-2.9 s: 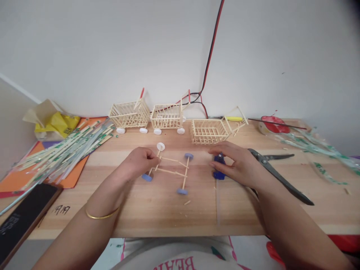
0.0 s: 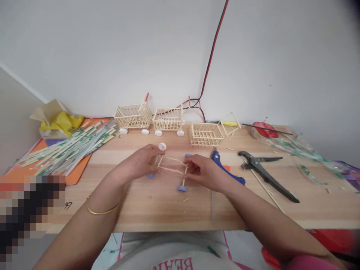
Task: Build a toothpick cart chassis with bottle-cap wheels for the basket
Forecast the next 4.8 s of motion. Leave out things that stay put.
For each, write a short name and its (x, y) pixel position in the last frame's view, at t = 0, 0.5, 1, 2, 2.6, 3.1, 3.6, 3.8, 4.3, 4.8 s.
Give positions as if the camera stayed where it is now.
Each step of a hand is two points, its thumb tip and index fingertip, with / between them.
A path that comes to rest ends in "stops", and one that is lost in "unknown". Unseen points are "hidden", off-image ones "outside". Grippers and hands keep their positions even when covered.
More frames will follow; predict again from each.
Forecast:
left hand: (158, 169)/(165, 154) (169, 171)/(176, 154) (172, 171)/(177, 156) (170, 169)/(177, 165) (170, 169)/(176, 167) (172, 170)/(176, 164) (174, 170)/(176, 165) (175, 170)/(176, 165) (174, 170)/(174, 167) (174, 170)/(174, 168)
right hand: (186, 176)/(185, 168) (184, 175)/(183, 166) (184, 175)/(183, 165) (182, 175)/(181, 167) (182, 175)/(181, 167) (183, 175)/(180, 174) stops

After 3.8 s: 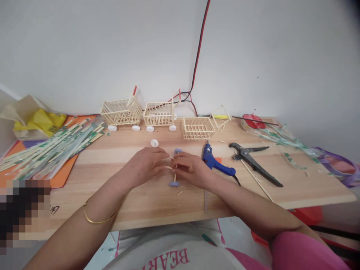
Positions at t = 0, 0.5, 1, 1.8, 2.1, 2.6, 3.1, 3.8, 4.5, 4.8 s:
right hand: (175, 170)/(172, 171) (174, 170)/(172, 170) (174, 171)/(174, 171) (174, 171)/(172, 172) (174, 171)/(173, 171) (173, 171)/(173, 161) (173, 171)/(173, 160) (173, 172)/(173, 162) stops

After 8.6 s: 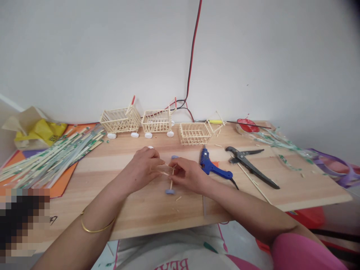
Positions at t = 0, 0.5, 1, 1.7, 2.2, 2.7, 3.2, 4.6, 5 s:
left hand: (159, 171)/(163, 168) (159, 171)/(163, 169) (159, 171)/(163, 169) (159, 171)/(163, 169) (161, 171)/(164, 169) (161, 171)/(164, 169) (161, 171)/(164, 169) (161, 172)/(164, 166) (155, 170)/(159, 150)

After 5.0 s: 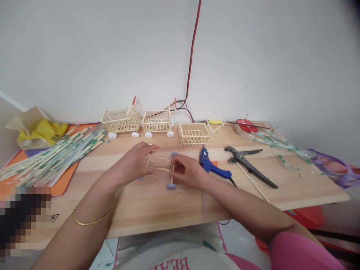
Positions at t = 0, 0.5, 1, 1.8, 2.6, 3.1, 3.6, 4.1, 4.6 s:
stick cart chassis with bottle-cap wheels: (160, 164) (161, 164) (161, 163) (160, 165) (157, 164) (157, 163) (155, 176) stops
left hand: (155, 169)/(159, 149) (148, 173)/(157, 149) (151, 168)/(156, 146) (151, 168)/(149, 150) unknown
right hand: (172, 173)/(173, 168) (171, 176)/(174, 164) (178, 171)/(177, 160) (184, 165)/(178, 155) (181, 172)/(174, 158) (178, 164)/(171, 159) (178, 188)/(171, 179) (178, 171)/(176, 164) (169, 159)/(166, 148)

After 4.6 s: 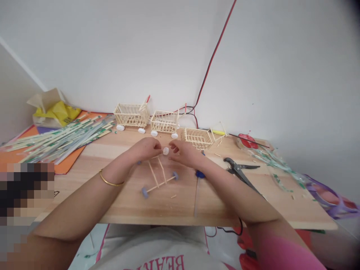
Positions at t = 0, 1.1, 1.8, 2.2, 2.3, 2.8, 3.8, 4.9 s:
stick cart chassis with bottle-cap wheels: (157, 172) (158, 174) (159, 179) (160, 179) (160, 179) (159, 179) (156, 178) (157, 176)
right hand: (171, 158)/(170, 147) (164, 153)/(166, 149) (163, 157)/(164, 150) (162, 157)/(163, 151) (162, 157)/(163, 151) (163, 156)/(163, 152) (164, 156)/(164, 149) (163, 153)/(162, 147)

